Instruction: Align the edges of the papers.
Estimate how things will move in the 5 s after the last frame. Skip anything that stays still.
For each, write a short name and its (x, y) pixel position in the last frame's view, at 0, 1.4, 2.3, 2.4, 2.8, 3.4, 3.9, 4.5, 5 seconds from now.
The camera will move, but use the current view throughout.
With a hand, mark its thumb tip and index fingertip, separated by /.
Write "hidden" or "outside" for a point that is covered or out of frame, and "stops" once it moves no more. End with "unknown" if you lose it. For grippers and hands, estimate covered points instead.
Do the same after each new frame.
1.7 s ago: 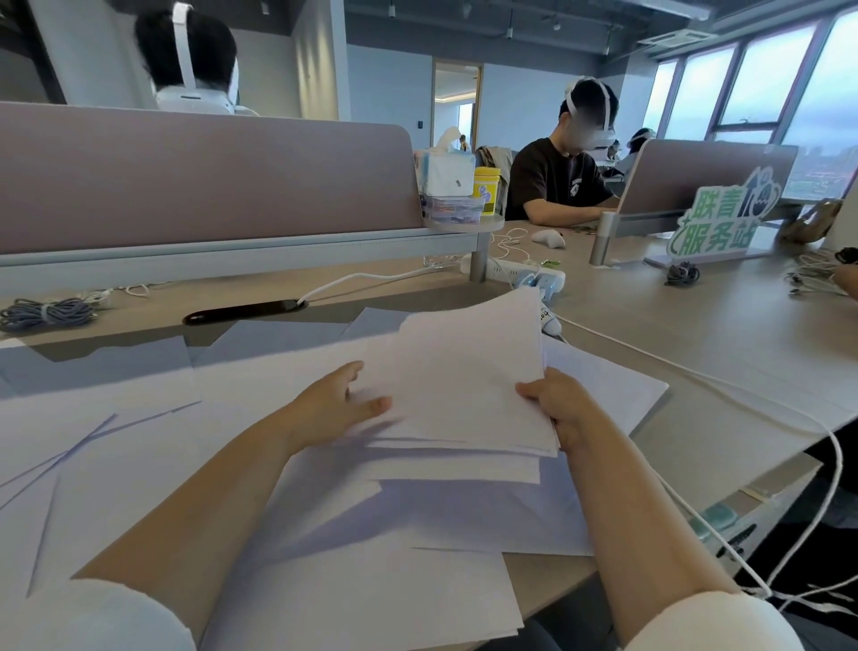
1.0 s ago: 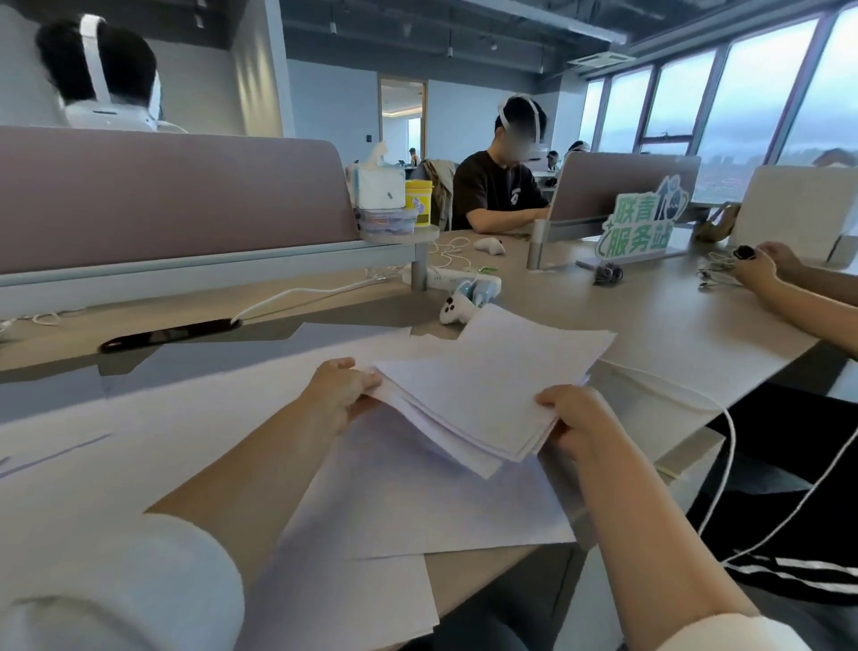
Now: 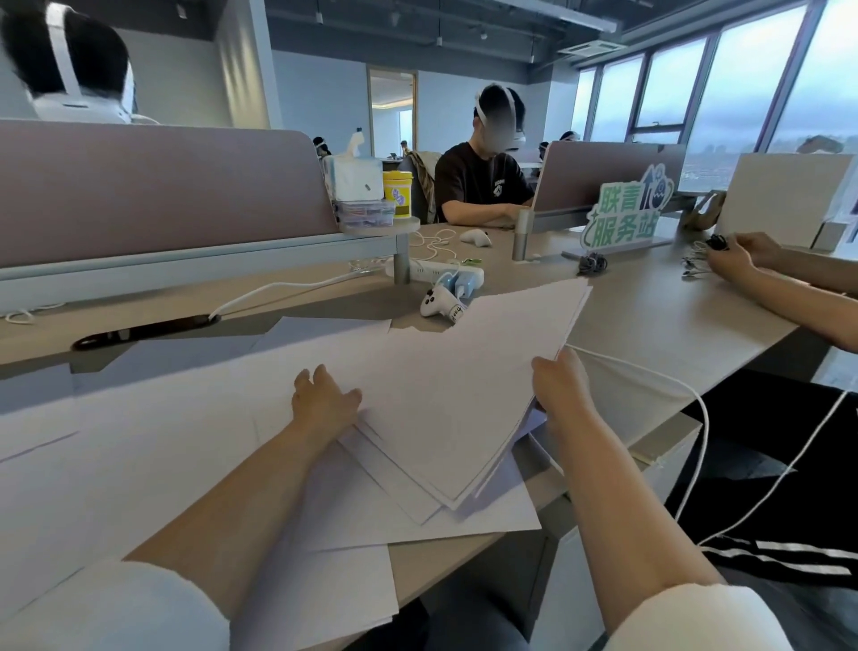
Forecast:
stack of white papers: (456, 392) (445, 412) (426, 424) (429, 422) (443, 417) (447, 415) (442, 416) (423, 399) (416, 323)
left hand: (357, 388)/(316, 367) (366, 487)/(390, 394) (344, 476)/(362, 388) (376, 452)/(369, 385) (392, 415)/(354, 400) (391, 416)/(358, 385) (391, 414)/(358, 382) (392, 404)/(353, 370) (306, 350)/(300, 370)
right hand: (535, 368)/(532, 360) (483, 359)/(510, 347) (455, 340)/(485, 324) (458, 336)/(475, 332) (534, 364)/(588, 366) (561, 354)/(568, 358) (507, 357)/(521, 369) (466, 386)/(465, 373) (456, 353)/(452, 343)

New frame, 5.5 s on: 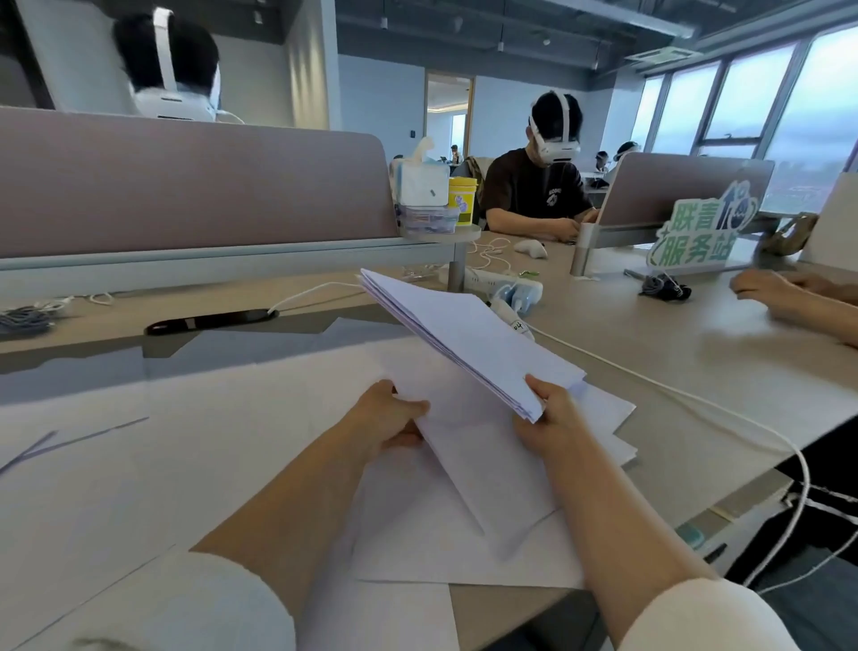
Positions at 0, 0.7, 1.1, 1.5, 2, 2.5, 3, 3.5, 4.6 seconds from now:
stack of white papers: (469, 341) (419, 437) (427, 469) (429, 441) (427, 431) (455, 409) (515, 406) (496, 424) (474, 452)
white paper sheet: (476, 450) (349, 266) (435, 325) (425, 428) hidden hidden hidden hidden hidden
left hand: (429, 408)/(421, 403) (312, 229)/(325, 234) (339, 293)/(349, 308) (381, 375)/(356, 354) (355, 406)/(346, 412) (391, 369)/(361, 373) (450, 422)/(411, 382) (446, 434)/(414, 401) (363, 380)/(360, 389)
right hand: (523, 381)/(513, 372) (486, 394)/(473, 391) (497, 386)/(481, 383) (489, 395)/(475, 397) (484, 380)/(481, 385) (522, 383)/(524, 375) (565, 430)/(563, 417) (571, 413)/(587, 423) (546, 435)/(539, 426)

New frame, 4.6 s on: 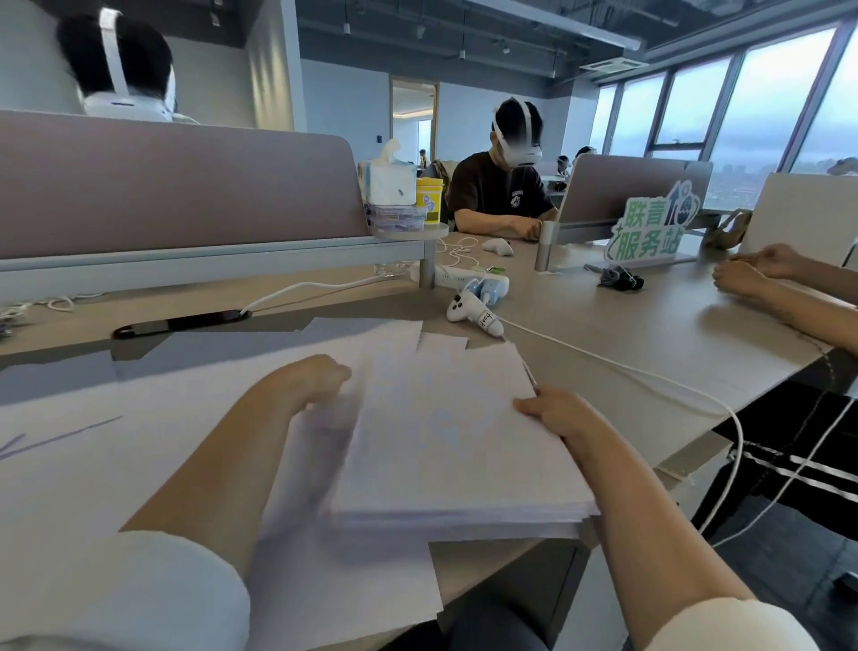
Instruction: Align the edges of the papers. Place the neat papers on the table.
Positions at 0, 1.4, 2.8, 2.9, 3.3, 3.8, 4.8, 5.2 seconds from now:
stack of white papers: (449, 432) (427, 313) (339, 374) (342, 366) (360, 384) (366, 385) (370, 366) (378, 375)
left hand: (340, 370)/(337, 380) (328, 297)/(365, 348) (282, 372)/(272, 369) (284, 362)/(272, 358) (303, 375)/(296, 353) (306, 377)/(303, 353) (301, 345)/(298, 344) (305, 345)/(297, 346)
right hand: (514, 411)/(508, 405) (467, 259)/(438, 264) (388, 354)/(384, 355) (392, 340)/(385, 333) (423, 357)/(425, 367) (426, 351)/(441, 356) (427, 360)/(424, 347) (435, 360)/(430, 348)

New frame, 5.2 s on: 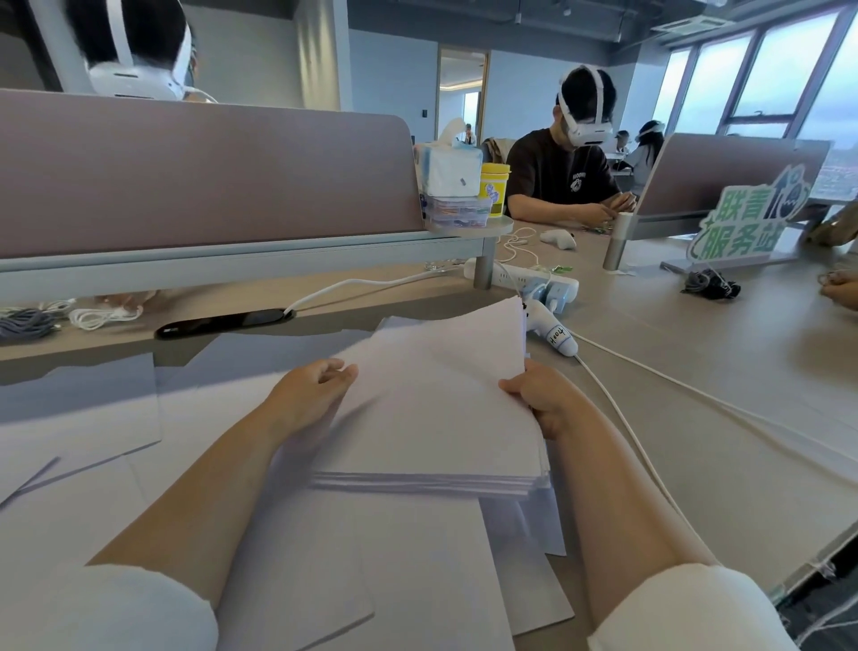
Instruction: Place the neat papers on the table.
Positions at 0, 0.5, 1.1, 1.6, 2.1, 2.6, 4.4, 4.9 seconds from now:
stack of white papers: (436, 403) (435, 416) (431, 416) (430, 412) (453, 404) (452, 416) (534, 274) (405, 329)
white paper sheet: hidden hidden hidden hidden hidden hidden (442, 473) (316, 486)
left hand: (354, 366)/(345, 362) (374, 379)/(355, 358) (379, 420)/(358, 369) (378, 425)/(359, 368) (379, 391)/(359, 371) (385, 400)/(376, 392) (382, 377)/(374, 405) unknown
right hand: (503, 389)/(495, 372) (496, 390)/(493, 384) (490, 371)/(487, 377) (486, 367)/(485, 371) (504, 386)/(512, 384) (503, 371)/(510, 384) (582, 233)/(536, 236) (494, 310)/(475, 318)

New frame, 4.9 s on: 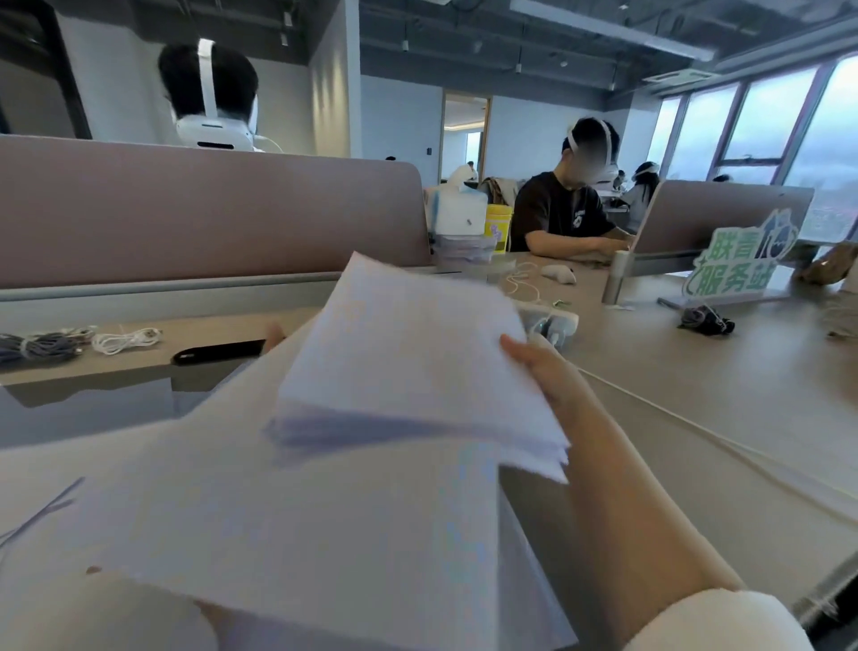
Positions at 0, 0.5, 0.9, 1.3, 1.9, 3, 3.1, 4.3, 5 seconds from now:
stack of white papers: (416, 360) (409, 449) (412, 453) (426, 428) (429, 459) (427, 474) (427, 471) (422, 461) (414, 397)
white paper sheet: (328, 510) (328, 571) (340, 570) (330, 524) (382, 352) (416, 454) (417, 450) (414, 454) hidden
right hand: (499, 343)/(482, 350) (471, 420)/(466, 426) (481, 414)/(475, 423) (484, 405)/(476, 417) (485, 437)/(480, 411) (490, 433)/(482, 433) (496, 402)/(482, 418) (477, 390)/(491, 376) (478, 403)/(476, 401)

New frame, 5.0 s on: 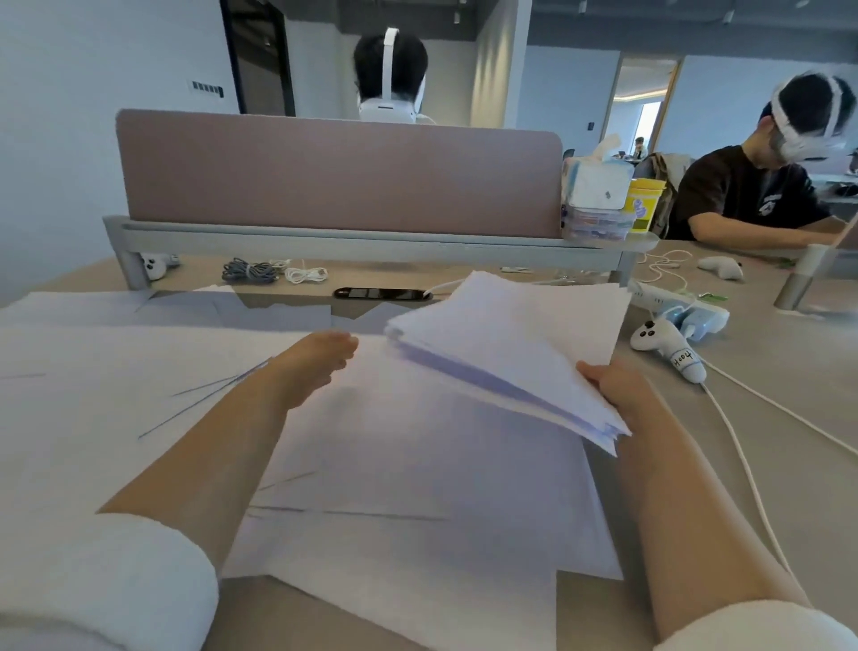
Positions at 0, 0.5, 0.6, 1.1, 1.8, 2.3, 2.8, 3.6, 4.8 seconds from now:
stack of white papers: (516, 349) (368, 427) (364, 424) (362, 408) (362, 406) (359, 409) (361, 404) (363, 414) (361, 411)
left hand: (358, 339)/(356, 342) (303, 384)/(293, 393) (294, 412)/(291, 395) (287, 405)/(298, 381) (376, 510)/(394, 440) (389, 494)/(405, 431) (361, 476)/(376, 451) (404, 505)/(389, 463) (401, 500)/(388, 453)
right hand: (577, 364)/(577, 366) (428, 394)/(436, 393) (426, 389)/(425, 391) (434, 378)/(436, 378) (432, 405)/(433, 407) (441, 401)/(434, 418) (446, 383)/(430, 420) (428, 416)/(429, 417) (436, 384)/(433, 393)

